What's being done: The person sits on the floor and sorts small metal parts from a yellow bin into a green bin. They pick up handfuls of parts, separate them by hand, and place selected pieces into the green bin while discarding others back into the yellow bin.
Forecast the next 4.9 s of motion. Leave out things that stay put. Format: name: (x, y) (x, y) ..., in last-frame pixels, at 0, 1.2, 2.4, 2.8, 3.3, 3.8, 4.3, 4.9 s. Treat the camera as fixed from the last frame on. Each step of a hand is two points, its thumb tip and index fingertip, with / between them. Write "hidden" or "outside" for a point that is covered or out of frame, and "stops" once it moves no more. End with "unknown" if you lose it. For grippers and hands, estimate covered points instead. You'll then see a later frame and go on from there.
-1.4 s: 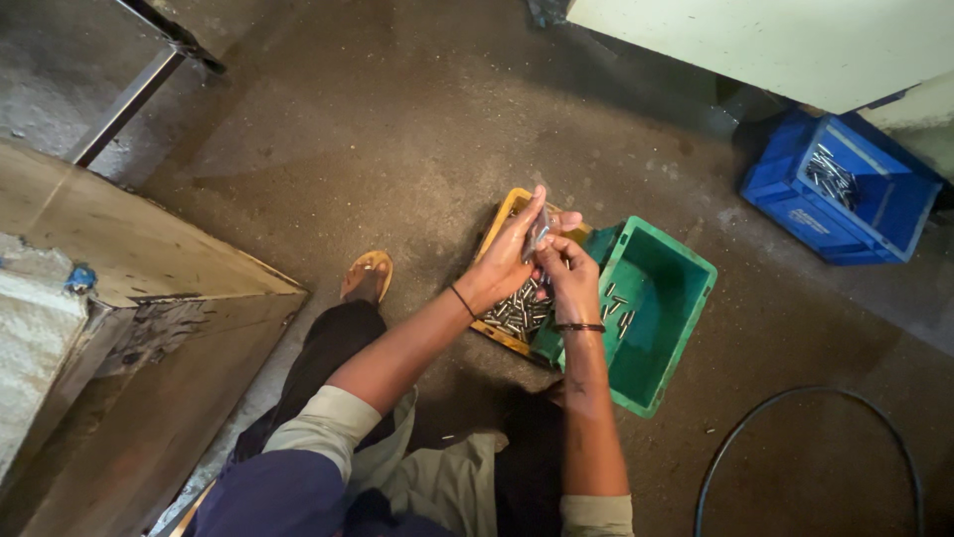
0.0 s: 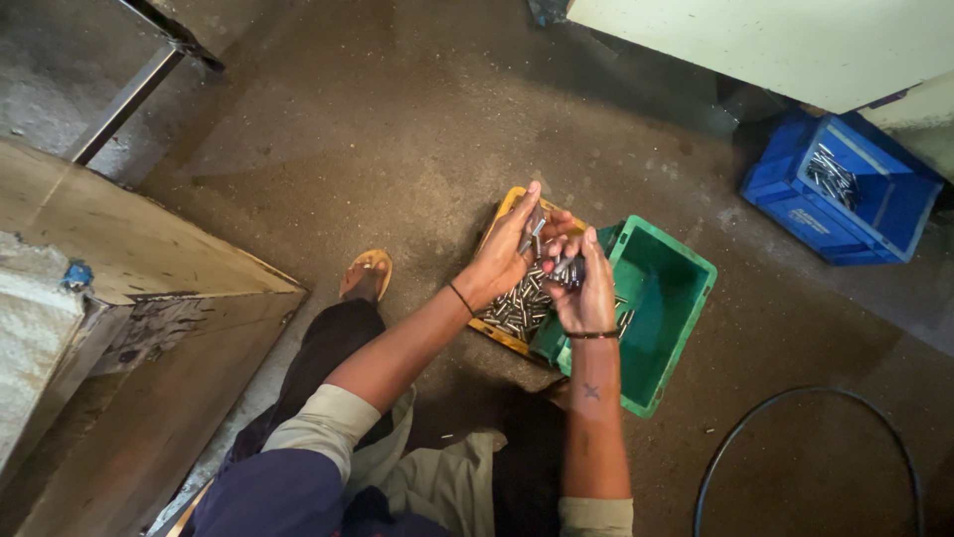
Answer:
slotted metal gauge plate: (534, 228) (541, 243) (551, 258) (559, 260) (562, 252) (562, 254) (564, 253) (573, 247)
handful of steel pins: (566, 272) (541, 279) hidden hidden hidden hidden hidden hidden
left hand: (529, 189)/(550, 212) (532, 198)/(556, 227) (552, 271)/(559, 272) (564, 270)/(568, 272) (571, 260)/(574, 265) (571, 263)/(572, 269) (574, 263)/(577, 266) (566, 247)/(577, 249)
right hand: (584, 235)/(570, 251) (544, 248)/(541, 242) (577, 270)/(595, 250) (569, 269)/(587, 248) (549, 339)/(553, 312) (542, 327)/(555, 302) (548, 336)/(559, 315) (558, 321)/(562, 310)

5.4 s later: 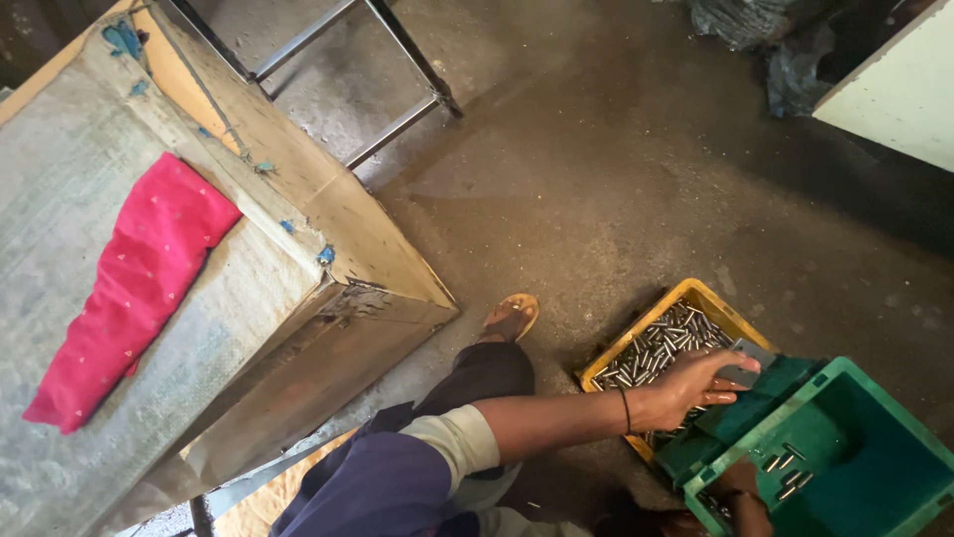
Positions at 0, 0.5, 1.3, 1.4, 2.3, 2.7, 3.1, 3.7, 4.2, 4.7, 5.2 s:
slotted metal gauge plate: (744, 364) (752, 365) (751, 363) (751, 361) (706, 300) (703, 298) (702, 298) (706, 236) (621, 183) (594, 180) (639, 206)
handful of steel pins: hidden hidden hidden hidden (754, 471) (783, 470) (792, 463) (748, 280) (606, 228) (577, 221) (616, 232)
left hand: (742, 360)/(753, 371) (750, 362)/(758, 373) (753, 366)/(759, 374) (751, 359)/(759, 370) (671, 272)/(699, 310) (682, 288)/(702, 307) (673, 284)/(691, 305) (657, 242)/(695, 250) (589, 202)/(624, 192) (565, 192)/(598, 193) (614, 179)/(626, 217)
right hand: (697, 440)/(706, 428) (696, 439)/(705, 427) (702, 442)/(710, 428) (702, 441)/(711, 427) (749, 440)/(750, 433) (811, 447)/(800, 449) (825, 427)/(800, 435) (780, 258)/(768, 241) (573, 220)/(572, 207) (551, 216)/(548, 202) (658, 192)/(666, 169)

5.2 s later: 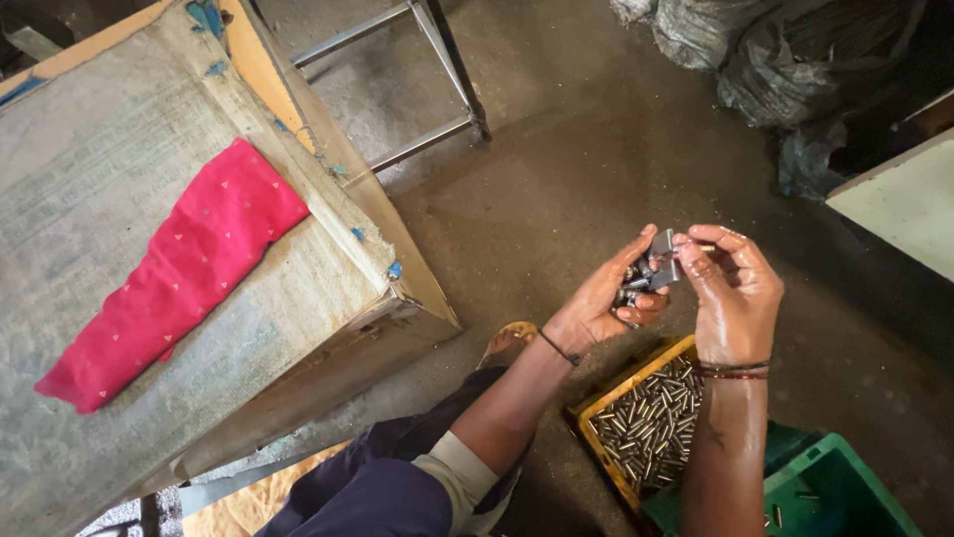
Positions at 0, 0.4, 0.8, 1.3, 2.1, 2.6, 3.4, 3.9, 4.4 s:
slotted metal gauge plate: (662, 260) (655, 264) (659, 266) (658, 261) (659, 258) (587, 222) (643, 241) (642, 255) (641, 252)
handful of steel pins: (635, 280) (631, 281) (634, 284) (636, 282) (635, 282) (599, 256) (627, 271) (624, 278) (623, 277)
left hand: (641, 230)/(647, 267) (643, 231)/(647, 267) (647, 229)/(656, 269) (644, 226)/(656, 266) (638, 226)/(656, 260) (564, 216)/(602, 241) (624, 220)/(643, 249) (632, 219)/(659, 262) (629, 218)/(668, 247)
right hand: (687, 251)/(697, 231) (674, 269)/(682, 250) (684, 276)/(679, 258) (691, 266)/(693, 254) (690, 264)/(701, 244) (603, 287)/(623, 265) (668, 256)/(668, 247) (650, 257)/(656, 249) (659, 258)/(651, 247)

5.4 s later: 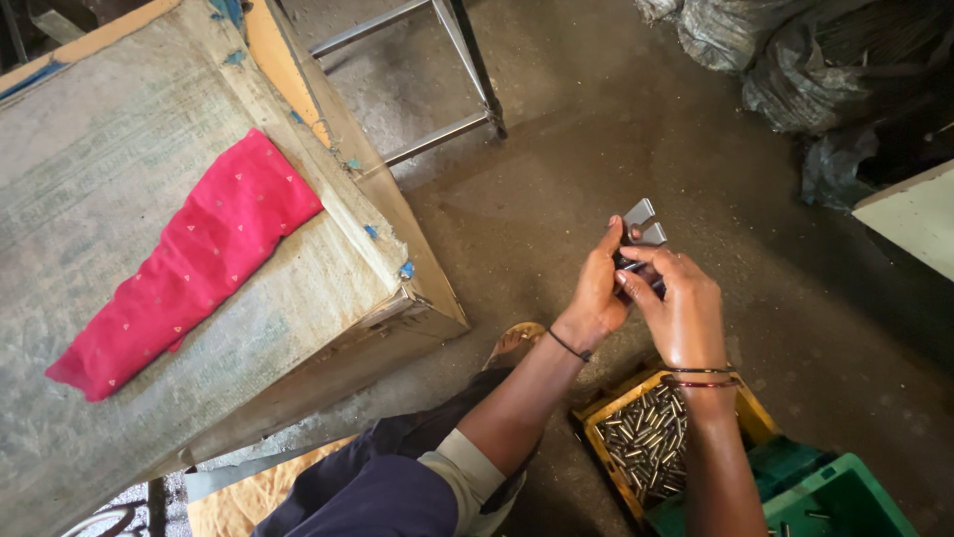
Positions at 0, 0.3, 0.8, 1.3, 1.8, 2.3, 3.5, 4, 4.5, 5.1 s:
slotted metal gauge plate: (642, 225) (631, 228) (634, 230) (656, 249) (655, 257) (636, 220) (664, 264) (652, 256) (700, 347) (700, 385)
handful of steel pins: (626, 260) (618, 256) (622, 264) (639, 280) (637, 285) (623, 261) (643, 290) (640, 297) (677, 364) (678, 410)
left hand: (613, 218)/(633, 237) (606, 225)/(625, 240) (611, 222)/(635, 247) (641, 217)/(668, 249) (643, 217)/(667, 255) (611, 216)/(630, 232) (655, 221)/(661, 259) (629, 224)/(645, 258) (718, 304)/(705, 343) (703, 353)/(701, 387)
right hand: (620, 275)/(629, 247) (617, 277)/(625, 264) (679, 261)/(672, 265) (677, 248)/(676, 242) (667, 250)/(669, 257) (623, 284)/(629, 247) (696, 266)/(684, 270) (630, 303)/(639, 290) (718, 374)/(717, 356) (781, 456)/(744, 457)

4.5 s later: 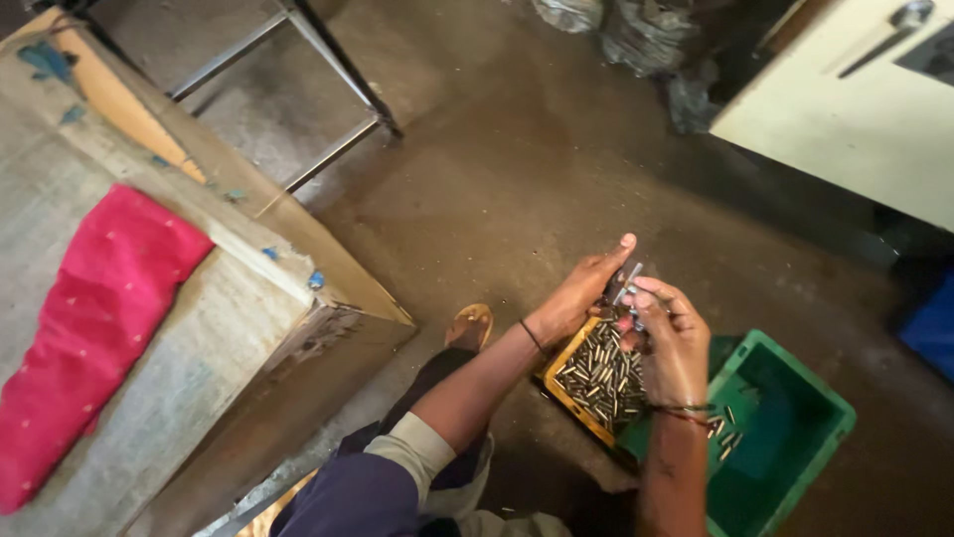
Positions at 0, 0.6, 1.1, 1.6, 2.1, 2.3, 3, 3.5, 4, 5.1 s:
slotted metal gauge plate: (625, 280) (637, 315) (636, 317) (640, 341) (647, 345) (647, 345) (642, 315) (640, 315) (646, 336) (651, 346)
handful of steel pins: (610, 301) (625, 343) (624, 344) (623, 360) (623, 354) (623, 352) (622, 344) (621, 339) hidden hidden
left hand: (628, 239)/(628, 276) (631, 287)/(638, 316) (618, 296)/(640, 328) (640, 309)/(641, 336) (654, 306)/(648, 340) (656, 310)/(651, 345) (624, 295)/(646, 322) (627, 291)/(644, 317) (648, 295)/(647, 329) (661, 299)/(654, 337)
right hand: (644, 299)/(639, 284) (714, 354)/(686, 364) (638, 350)/(638, 345) (672, 358)/(658, 347) (659, 358)/(660, 353) (652, 354)/(651, 348) (628, 357)/(638, 345) (664, 354)/(658, 346) (650, 357)/(649, 348) (681, 356)/(667, 348)

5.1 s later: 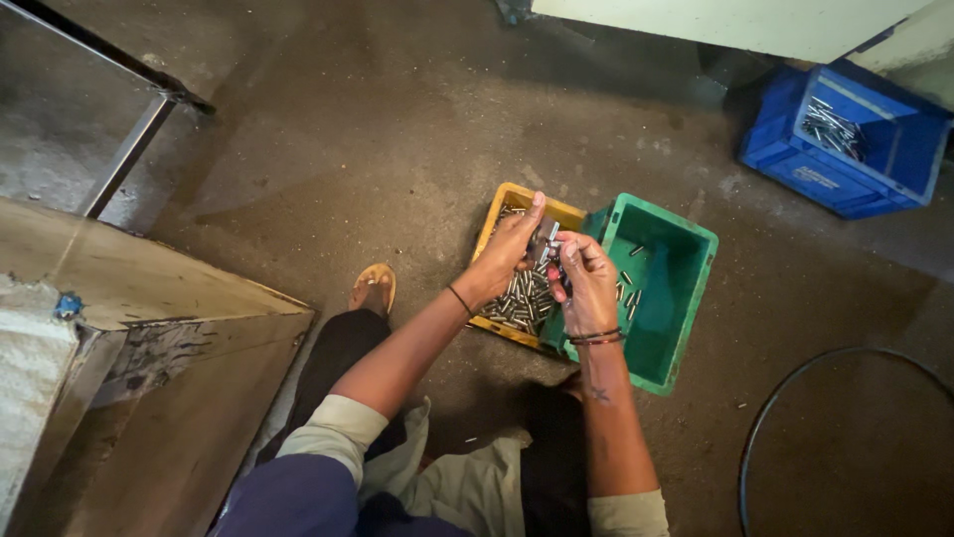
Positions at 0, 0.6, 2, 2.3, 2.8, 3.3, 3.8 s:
slotted metal gauge plate: (544, 243) (547, 243) (538, 212) (549, 234) (538, 215) (548, 214) (546, 230)
left hand: (538, 196)/(544, 233) (536, 198)/(540, 232) (510, 199)/(530, 214) (538, 204)/(547, 236) (515, 198)/(533, 213) (524, 207)/(541, 217) (535, 196)/(539, 231)
right hand: (571, 242)/(558, 240) (568, 241)/(555, 246) (560, 239)/(552, 231) (567, 241)/(563, 234) (586, 236)/(569, 233) (526, 258)/(539, 243) (576, 238)/(567, 234)

